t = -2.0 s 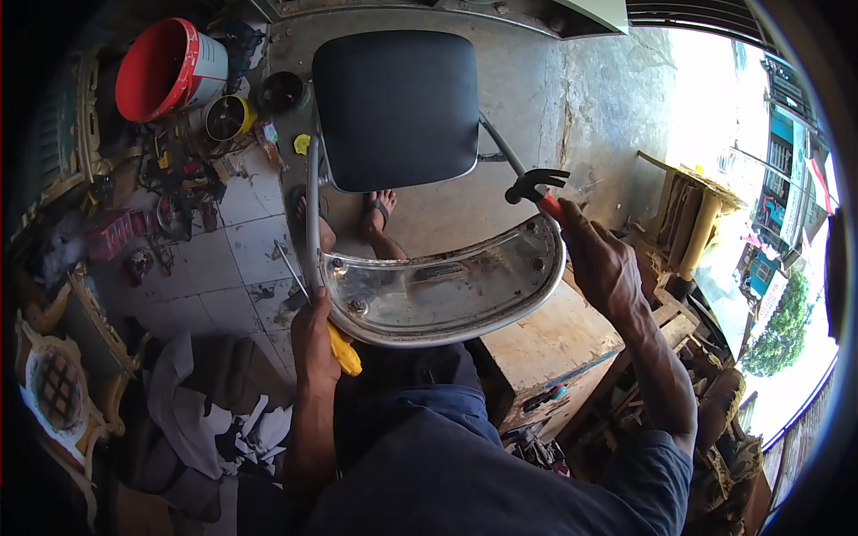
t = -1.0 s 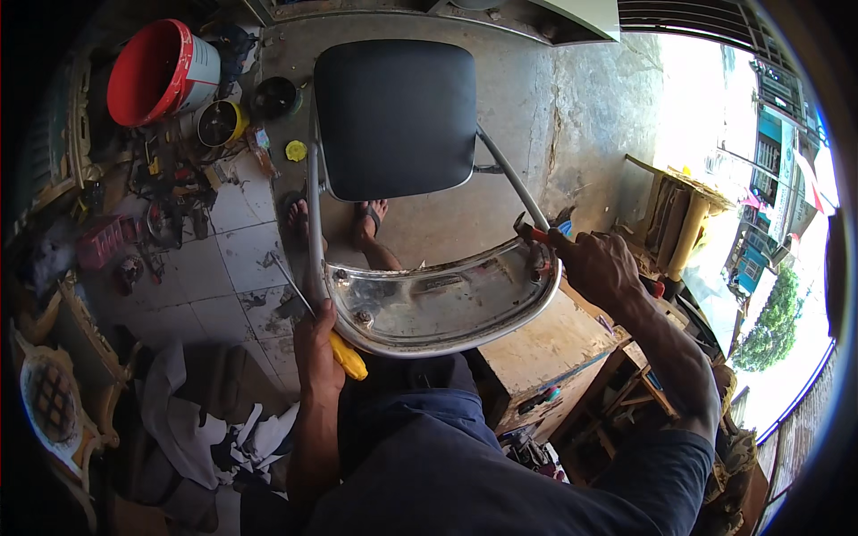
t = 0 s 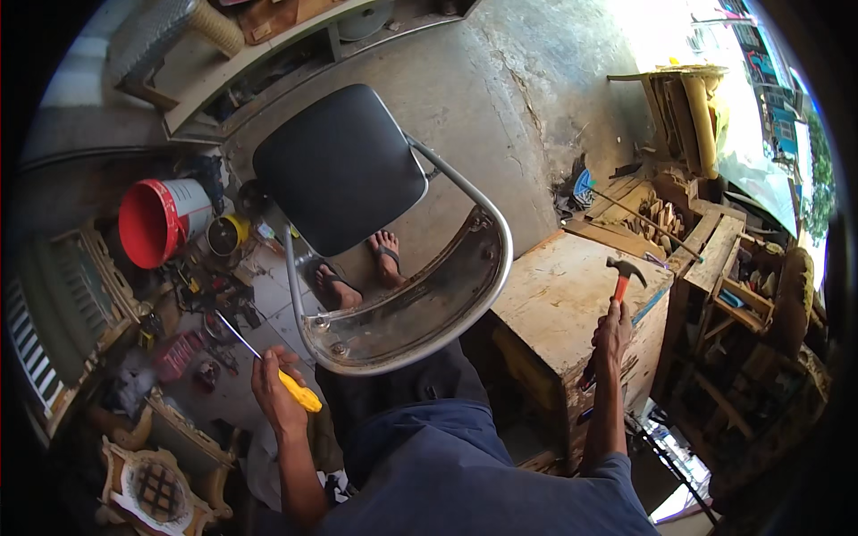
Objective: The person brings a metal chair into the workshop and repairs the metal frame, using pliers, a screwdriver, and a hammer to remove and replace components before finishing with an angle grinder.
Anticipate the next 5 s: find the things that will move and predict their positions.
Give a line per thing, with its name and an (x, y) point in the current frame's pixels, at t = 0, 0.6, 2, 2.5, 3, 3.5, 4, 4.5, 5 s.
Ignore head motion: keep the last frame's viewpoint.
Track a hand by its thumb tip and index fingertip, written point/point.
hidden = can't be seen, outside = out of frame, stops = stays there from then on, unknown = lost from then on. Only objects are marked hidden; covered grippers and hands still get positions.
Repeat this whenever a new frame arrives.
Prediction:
metal folding chair with black seat: (369, 234) (369, 234) (369, 234) (369, 234) (369, 234) (374, 203) (373, 199) (389, 197) (429, 193)
claw hammer with orange handle: (619, 291) (283, 279) (387, 310) (396, 351) (396, 351) (396, 351) (396, 351) hidden hidden
yellow-handled screwdriver: (279, 374) (394, 377) (305, 443) (311, 458) (386, 415) (486, 308) (493, 307) (490, 304) (499, 304)
orange-handled pliers: hidden (401, 328) (401, 328) (394, 312) (341, 339) (263, 212) (277, 281) (293, 298) (300, 318)
left hand: (267, 351)/(285, 356) (405, 367)/(414, 350) (390, 329)/(392, 319) (393, 325)/(397, 313) (392, 385)/(383, 384) (456, 282)/(451, 288) (423, 271)/(418, 269) (428, 275)/(423, 288) (474, 278)/(468, 285)
right hand: (611, 298)/(608, 296) (426, 409)/(429, 376) (322, 443)/(322, 447) (296, 454)/(292, 458) (374, 421)/(380, 418) (490, 327)/(484, 312) (502, 320)/(491, 309) (503, 317)/(487, 308) (513, 312)/(498, 306)

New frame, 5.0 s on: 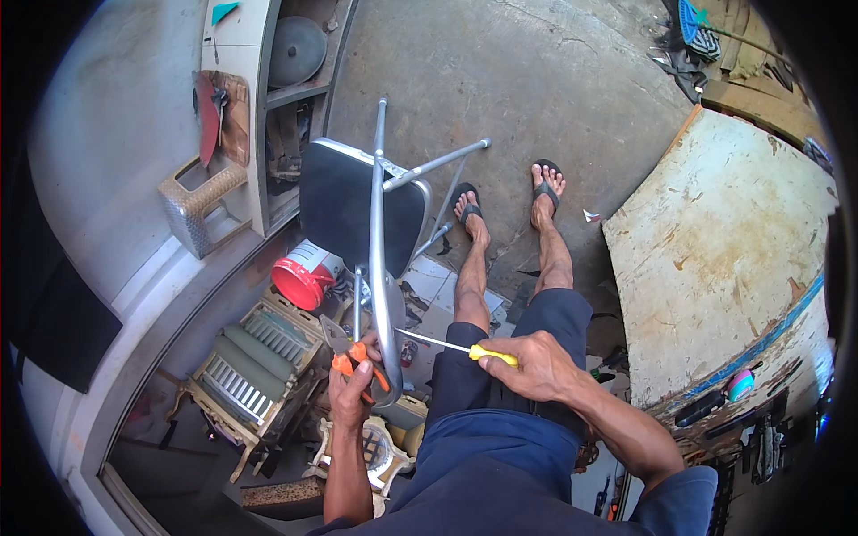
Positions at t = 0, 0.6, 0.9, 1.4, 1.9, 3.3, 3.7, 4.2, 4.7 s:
metal folding chair with black seat: (373, 241) (349, 260) stops
yellow-handled screwdriver: (472, 351) (498, 329) (504, 336) (501, 352) (507, 345) (511, 339) (511, 329) (507, 323) (508, 320)
orange-handled pliers: (351, 356) (419, 338) (449, 333) (473, 328) (478, 329) (484, 345) (477, 347) (457, 346) (459, 341)
left hand: (369, 361)/(373, 363) (372, 355)/(380, 343) (382, 348)/(382, 322) (406, 341)/(393, 310) (409, 336)/(403, 304) (416, 345)/(409, 315) (410, 346)/(410, 318) (393, 354)/(395, 327) (378, 364)/(390, 339)
right hand: (491, 361)/(483, 346) (509, 336)/(507, 322) (509, 337)/(513, 349) (504, 353)/(507, 367) (510, 342)/(512, 362) (509, 332)/(531, 360) (506, 331)/(532, 350) (501, 335)/(526, 336) (502, 331)/(530, 330)

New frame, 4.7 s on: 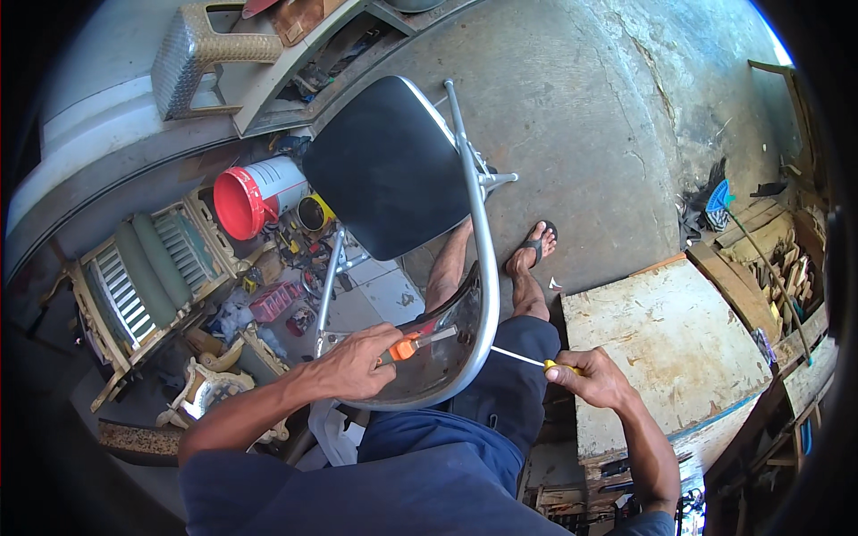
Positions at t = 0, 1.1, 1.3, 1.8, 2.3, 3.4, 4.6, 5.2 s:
orange-handled pliers: (409, 347) (411, 333) (412, 332) (411, 334) (412, 336) (407, 332) (408, 302) (408, 327)
left hand: (391, 367)/(411, 341) (374, 348)/(393, 327) (374, 349)/(396, 319) (378, 345)/(400, 316) (375, 349)/(401, 321) (380, 333)/(401, 313) (391, 322)/(407, 275) (390, 351)/(407, 294)
right hand: (548, 374)/(556, 377) (542, 377)/(548, 379) (542, 374)/(546, 385) (548, 362)/(551, 389) (544, 369)/(548, 378) (534, 361)/(550, 385) (534, 367)/(547, 369) (541, 370)/(548, 386)

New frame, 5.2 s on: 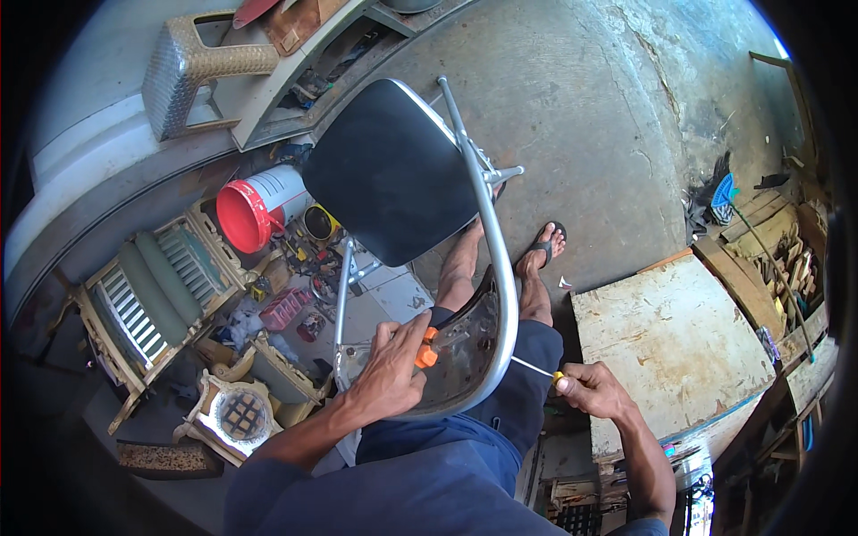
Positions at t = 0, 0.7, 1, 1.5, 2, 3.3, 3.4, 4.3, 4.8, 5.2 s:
metal folding chair with black seat: (413, 241) (413, 241) (413, 241) (413, 241) (413, 241) (413, 241) (413, 241) (413, 241) (439, 248) (440, 269)
yellow-handled screwdriver: (556, 377) (554, 376) (555, 374) (555, 373) (553, 362) (550, 374) (549, 376) (604, 451) (568, 390) (523, 405)
orange-handled pliers: (429, 348) (460, 335) (460, 334) (461, 336) (454, 337) (451, 366) (451, 365) (498, 476) (554, 374) (513, 401)
left hand: (413, 372)/(427, 317) (447, 333)/(467, 300) (448, 331)/(467, 298) (450, 332)/(471, 308) (445, 333)/(471, 310) (438, 391)/(452, 338) (437, 396)/(447, 343) (493, 484)/(494, 414) (475, 374)/(470, 334) (469, 370)/(477, 355)
right hand: (557, 382)/(563, 395) (554, 377)/(560, 399) (556, 373)/(561, 397) (556, 371)/(565, 398) (545, 374)/(560, 382) (538, 366)/(565, 370) (535, 370)/(562, 369) (561, 443)/(545, 395) (561, 370)/(559, 361) (512, 392)/(510, 391)

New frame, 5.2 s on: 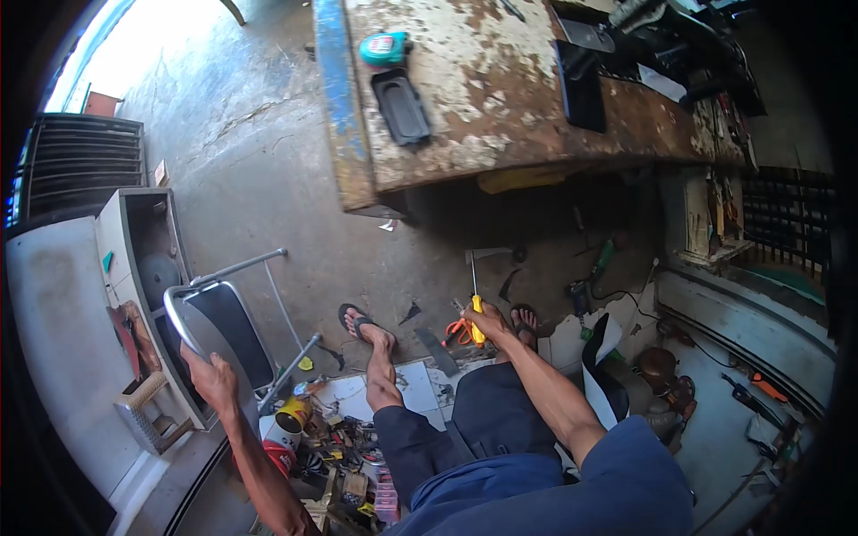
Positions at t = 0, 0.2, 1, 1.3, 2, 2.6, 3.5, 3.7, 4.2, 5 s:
metal folding chair with black seat: (228, 342) (258, 326) (352, 330) (351, 315) (403, 315) (405, 313) (405, 313) (407, 305) (398, 353) (358, 362)
yellow-handled screwdriver: (476, 301) (534, 293) (546, 258) (543, 253) (536, 264) stops
orange-handled pliers: (464, 315) (523, 302) hidden hidden (551, 254) (551, 254) (551, 254) (555, 250) (502, 299) (446, 345)
left hand: (215, 352)/(186, 339) (309, 325)/(271, 306) (475, 312)/(449, 306) (467, 302)/(453, 293) (471, 303)/(462, 297) (470, 283)/(466, 282) (477, 285)/(464, 277) (476, 286)/(465, 276) (469, 352)/(451, 337) (458, 382)/(430, 367)
right hand: (462, 313)/(464, 315) (521, 301)/(524, 302) (550, 270)/(552, 259) (551, 251)/(554, 241) (569, 253)/(569, 245) (560, 270)/(560, 259) (565, 257)/(571, 246) (554, 254)/(564, 237) (503, 304)/(498, 293) (466, 337)/(459, 335)

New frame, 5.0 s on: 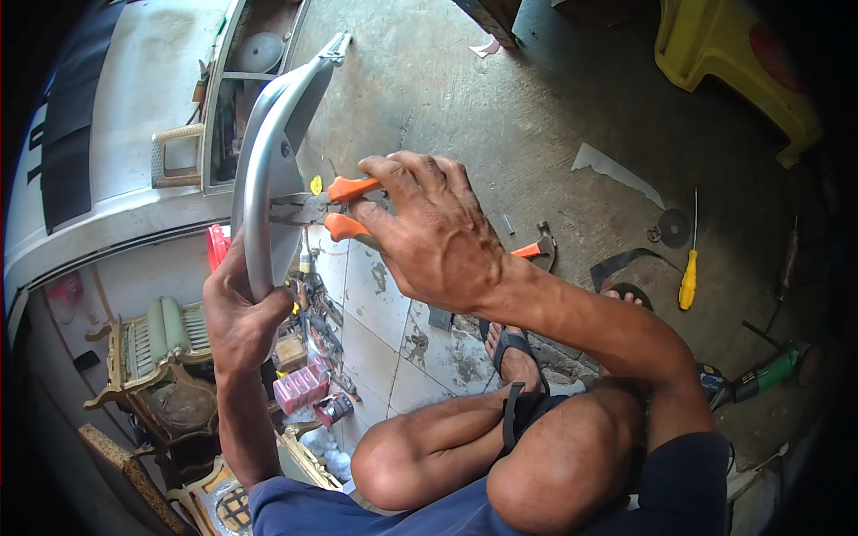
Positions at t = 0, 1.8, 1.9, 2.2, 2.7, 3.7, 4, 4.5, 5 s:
metal folding chair with black seat: (275, 174) (420, 185) stops
orange-handled pliers: (332, 209) (667, 295) stops
green angle grinder: (767, 375) (760, 334) (728, 305) (584, 258) (572, 276) (554, 293) (556, 305) (553, 302) (513, 310)
round sanding disc attachment: (808, 366) hidden hidden (636, 170) (669, 198) (565, 226) (597, 235) (594, 223) (578, 241)
left hand: (282, 295)/(269, 221) (578, 290)/(574, 257) (624, 322)/(630, 286) (604, 259)/(573, 192) (613, 274)/(572, 208) (586, 271)/(563, 230) (583, 280)/(561, 240) (570, 274)/(547, 243) (509, 290)/(494, 263)
right hand: (387, 230)/(374, 209) (755, 346)/(753, 341) (713, 323)/(724, 305) (585, 305)/(601, 251) (674, 154)/(655, 152) (556, 271)/(562, 233) (583, 273)/(594, 238) (602, 241)/(613, 219) (664, 234)/(676, 209)

